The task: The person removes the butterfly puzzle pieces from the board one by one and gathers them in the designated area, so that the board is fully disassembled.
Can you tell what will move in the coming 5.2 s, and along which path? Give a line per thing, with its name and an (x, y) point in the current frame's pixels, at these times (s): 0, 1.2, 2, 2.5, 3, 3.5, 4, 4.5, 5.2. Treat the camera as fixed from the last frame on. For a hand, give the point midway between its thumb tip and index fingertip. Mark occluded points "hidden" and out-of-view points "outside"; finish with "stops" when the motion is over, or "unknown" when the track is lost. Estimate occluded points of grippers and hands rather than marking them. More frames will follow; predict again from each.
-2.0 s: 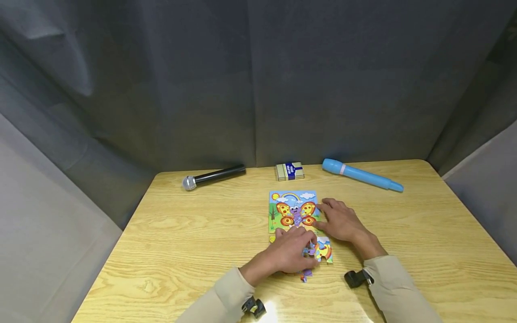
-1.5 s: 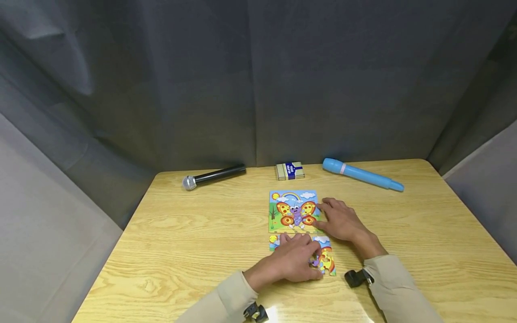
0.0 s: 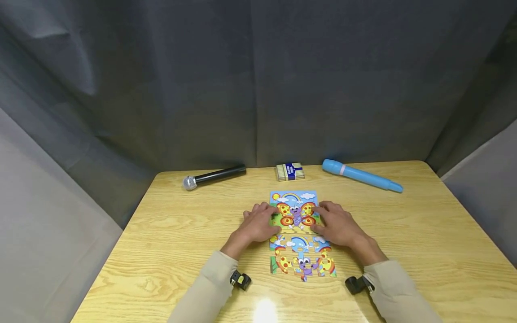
green corner puzzle piece: (278, 223) (278, 224) (278, 221) (281, 229) (281, 247) (281, 267) (281, 285) (280, 290) (280, 291)
left hand: (286, 218) (285, 220) (285, 217) (288, 227) (289, 243) (287, 262) (285, 280) (285, 285) (294, 246)
right hand: (318, 215) (311, 225) stops

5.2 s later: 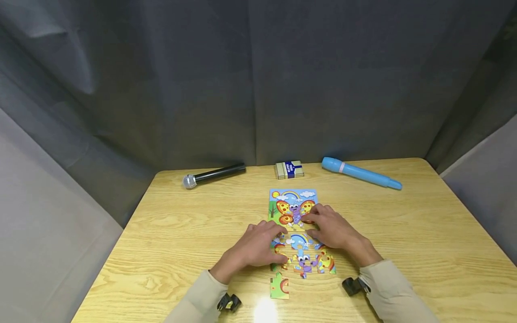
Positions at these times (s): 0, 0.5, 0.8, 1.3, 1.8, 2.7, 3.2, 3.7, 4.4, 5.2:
butterfly lower body puzzle piece: (295, 223) (295, 223) (295, 223) (295, 223) (295, 222) (294, 224) (296, 240) (300, 259) (305, 283) (305, 287)
left hand: (294, 244) (292, 225) (293, 220) (296, 220) (295, 219) (295, 224) (295, 239) (298, 256) (303, 281) (308, 263)
right hand: (310, 224) (312, 221) (317, 219) stops

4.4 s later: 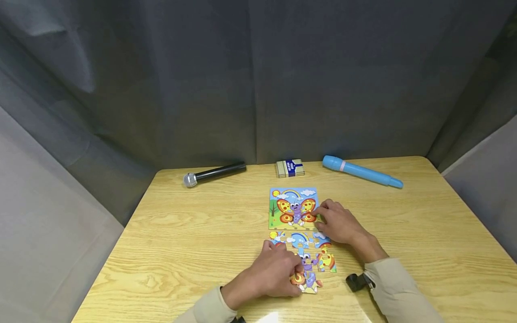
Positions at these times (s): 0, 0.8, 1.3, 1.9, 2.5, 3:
left hand: (304, 280) (308, 261) (305, 230) (306, 218) (312, 218) (312, 218)

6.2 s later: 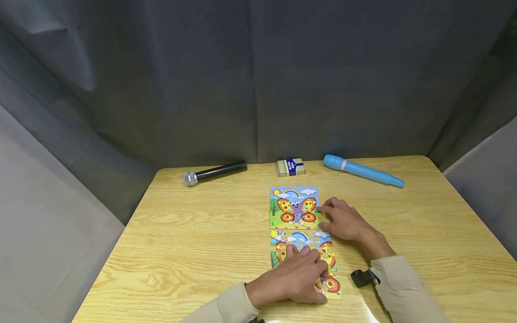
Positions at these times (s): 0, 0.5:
left hand: (329, 286) (321, 253)

